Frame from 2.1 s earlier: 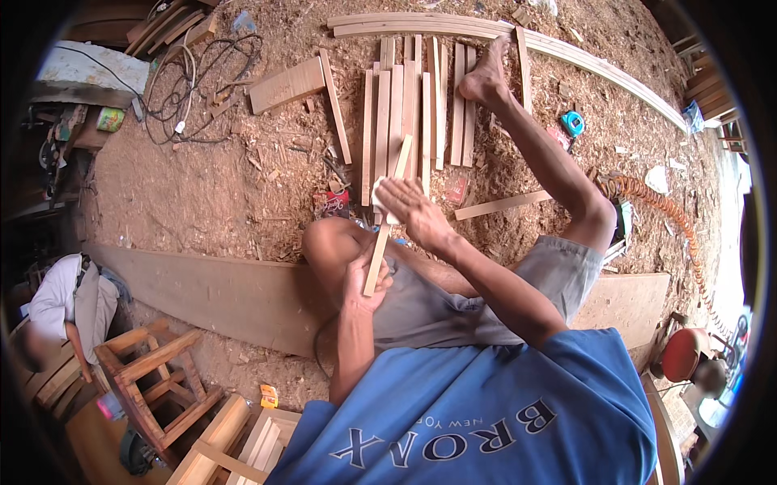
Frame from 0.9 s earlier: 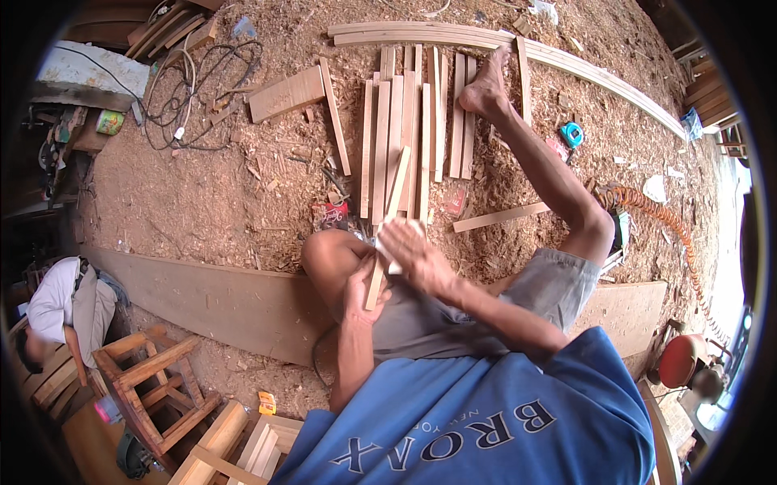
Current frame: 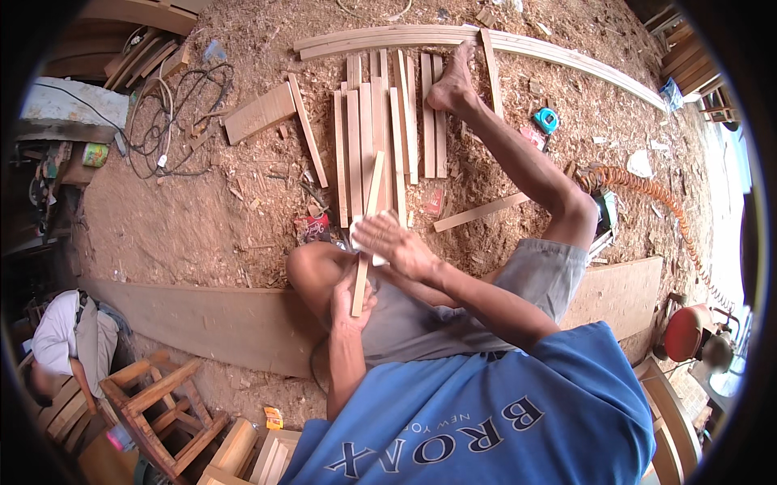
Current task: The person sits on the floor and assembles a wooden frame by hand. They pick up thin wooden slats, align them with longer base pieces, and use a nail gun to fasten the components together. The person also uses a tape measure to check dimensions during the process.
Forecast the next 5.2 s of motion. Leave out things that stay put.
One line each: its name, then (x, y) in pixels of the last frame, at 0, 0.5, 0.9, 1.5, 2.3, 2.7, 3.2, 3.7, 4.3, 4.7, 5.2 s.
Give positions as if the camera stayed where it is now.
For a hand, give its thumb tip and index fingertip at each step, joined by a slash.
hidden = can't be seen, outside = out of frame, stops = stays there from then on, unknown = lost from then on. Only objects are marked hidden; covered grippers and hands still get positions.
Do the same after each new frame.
pale wooden slat: (368, 233) (368, 232) (368, 234) (365, 233) (359, 134) (413, 120) (497, 200) (460, 169) (370, 149) (370, 144) (365, 153)
pale wooden slat: (482, 211) (482, 211) (482, 211) (482, 211) (482, 211) (482, 211) (482, 211) (482, 211) (491, 207) (493, 203) (474, 226)
sandpaper piece, white backed: (369, 238) (365, 250) (356, 317) (361, 216) (446, 224) (437, 232) (423, 245) stops
left hand: (350, 276)/(360, 272) (351, 271)/(361, 272) (348, 283)/(358, 276) (348, 270)/(356, 264) (366, 174)/(391, 155) (419, 202)/(444, 204) (455, 284)/(462, 288) (442, 252)/(444, 240) (369, 192)/(365, 195) (362, 192)/(356, 193) (398, 208)/(398, 200)
right hand: (378, 255)/(355, 234) (379, 265)/(352, 249) (373, 328)/(342, 317) (375, 236)/(350, 214) (442, 236)/(439, 209) (463, 214)/(435, 198) (539, 114)/(516, 101) (446, 228)/(436, 230) (461, 218)/(464, 215) (469, 198)/(467, 211) (473, 232)/(454, 234)

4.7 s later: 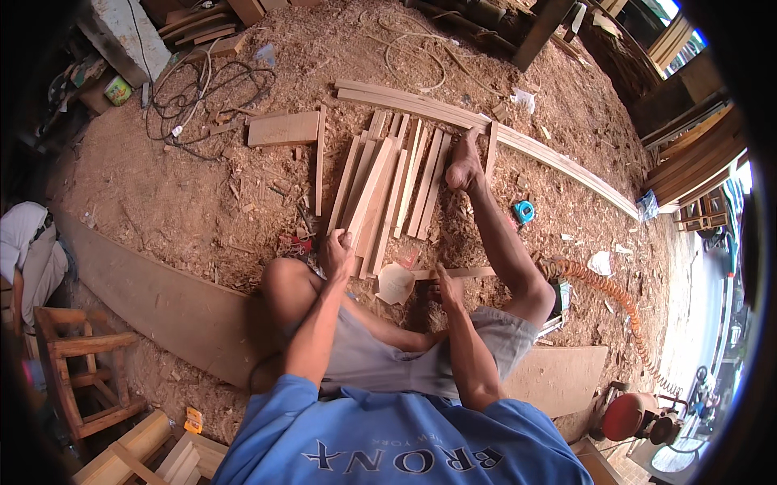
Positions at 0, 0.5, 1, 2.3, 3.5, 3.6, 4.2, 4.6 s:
pale wooden slat: (459, 273) (441, 283) (405, 252) (395, 261) (396, 226) (397, 219) (402, 213) (405, 185)
wooden slat with orange edge: (492, 155) (492, 155) (492, 155) (492, 155) (492, 155) (492, 155) (512, 159) (537, 170)
sandpaper piece, white backed: (395, 284) (395, 284) (395, 284) (430, 286) (508, 202) (506, 199) (509, 191) (499, 231)
left hand: (348, 232)/(342, 231) (377, 254)/(379, 247) (395, 326)/(387, 304) (359, 303)/(358, 295) (356, 286)/(373, 311) (358, 283)/(375, 307) (354, 273)/(370, 297) (383, 261)/(393, 259)
right hand: (438, 264)/(433, 277) (437, 290)/(420, 289) (395, 306)/(404, 292) (419, 302)/(431, 289) (493, 191)/(501, 202) (490, 191)/(499, 202) (496, 182)/(500, 190) (526, 208)/(498, 183)

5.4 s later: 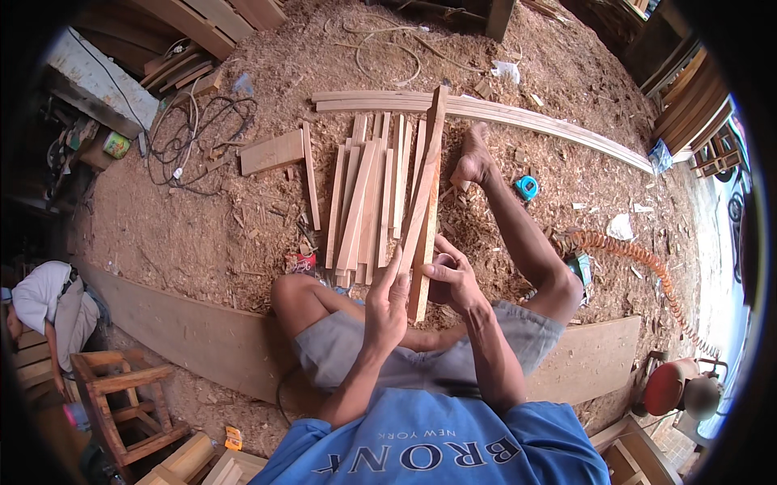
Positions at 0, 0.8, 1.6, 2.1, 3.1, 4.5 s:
pale wooden slat: (421, 200) (436, 208) (364, 206) (367, 204) (353, 201) (353, 201)
wooden slat with orange edge: (429, 204) (417, 245) (448, 243) (440, 242) (419, 257) (409, 263)
sandpaper piece, white backed: (442, 276) (436, 302) (450, 298) (443, 298) (427, 312) (401, 294)
left hand: (405, 275)/(403, 256) (406, 304)/(400, 273) (382, 270)/(383, 259) (350, 249)/(361, 263) (424, 327)/(406, 303) (385, 313)/(374, 306)
right hand: (424, 272)/(420, 235) (420, 288)/(413, 257) (440, 278)/(441, 258) (432, 280)/(431, 262) (414, 291)/(414, 270) (399, 306)/(387, 275)

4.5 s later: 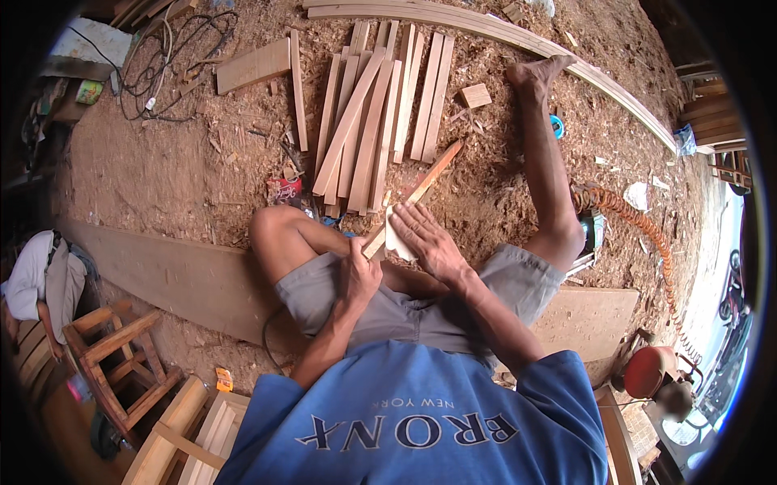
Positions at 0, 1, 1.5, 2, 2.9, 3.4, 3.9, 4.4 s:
wooden slat with orange edge: (413, 198) (405, 199) (410, 202) (412, 191) (413, 194) (413, 189) (399, 183) (400, 181)
sandpaper piece, white backed: (401, 233) (388, 236) (378, 261) (411, 206) (427, 183) (429, 184) (395, 200) (372, 212)
left hand: (380, 250)/(367, 242) (375, 250)/(362, 249) (377, 252)/(368, 243) (383, 239)/(372, 234) (383, 237)/(370, 232) (377, 232)/(364, 212) (350, 221)/(337, 200) (353, 226)/(340, 207)
right hand: (398, 247)/(385, 211) (399, 246)/(378, 217) (399, 254)/(373, 226) (414, 229)/(392, 197) (421, 218)/(402, 191) (421, 217)/(398, 187) (379, 228)/(367, 199) (372, 233)/(358, 208)

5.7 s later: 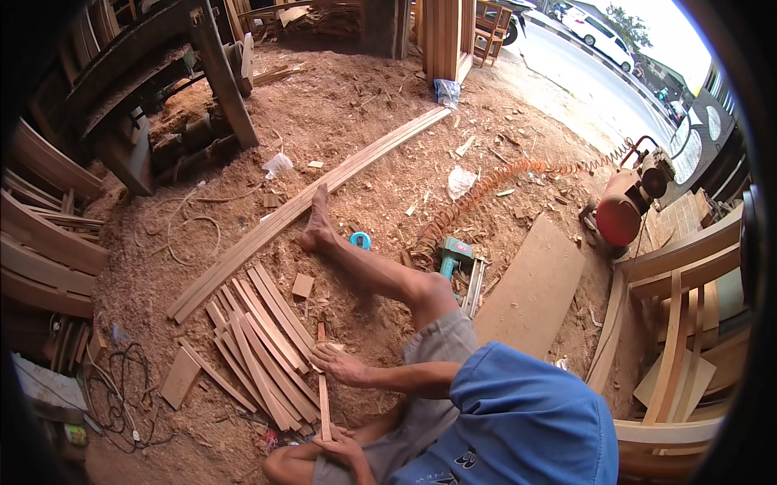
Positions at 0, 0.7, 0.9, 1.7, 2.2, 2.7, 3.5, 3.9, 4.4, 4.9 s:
sandpaper piece, white backed: (324, 356) (325, 382) (322, 332) (332, 357) (328, 351) (308, 349) (328, 383) (321, 380) (313, 372) (311, 365)
left hand: (321, 432)/(307, 434) (331, 429)/(320, 434) (322, 437)/(311, 443) (352, 407)/(342, 407) (353, 416)/(345, 414) (352, 422)/(337, 417) (352, 422)/(341, 419) (354, 423)/(343, 422) (352, 422)/(336, 418) (350, 418)/(335, 415)
right hand: (327, 378)/(307, 361) (336, 384)/(312, 376) (321, 343)/(311, 328) (338, 362)/(320, 352) (333, 365)/(314, 354) (315, 354)/(297, 346) (333, 388)/(311, 378) (329, 386)/(308, 377) (320, 381)/(304, 366) (314, 375)/(299, 360)

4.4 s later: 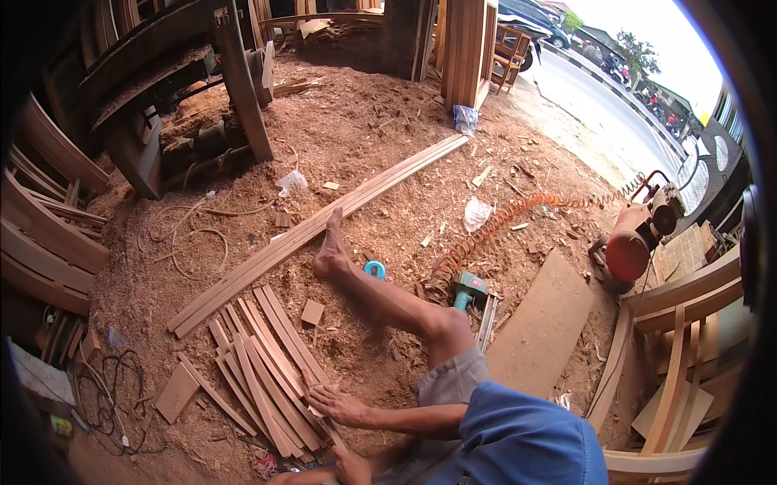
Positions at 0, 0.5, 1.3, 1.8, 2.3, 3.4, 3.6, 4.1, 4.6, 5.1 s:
sandpaper piece, white backed: (318, 400) (315, 392) (315, 375) (317, 385) (327, 405) (317, 400) (303, 368) (303, 367) stops
left hand: (354, 450)/(338, 446) (353, 447)/(337, 443) (356, 451)/(343, 446) (356, 448)/(343, 446) (355, 449)/(343, 447) (325, 450)/(341, 443) (328, 446)/(335, 438) (329, 446)/(338, 438) (334, 447)/(335, 436) (313, 450)/(332, 434)
right hand: (325, 409)/(309, 393) (318, 402)/(303, 387) (326, 375)/(301, 368) (333, 387)/(301, 380) (340, 406)/(313, 400) (325, 407)/(304, 401) (301, 378)/(295, 366) (310, 371)/(289, 359) (315, 370)/(295, 358) (319, 369)/(294, 359)

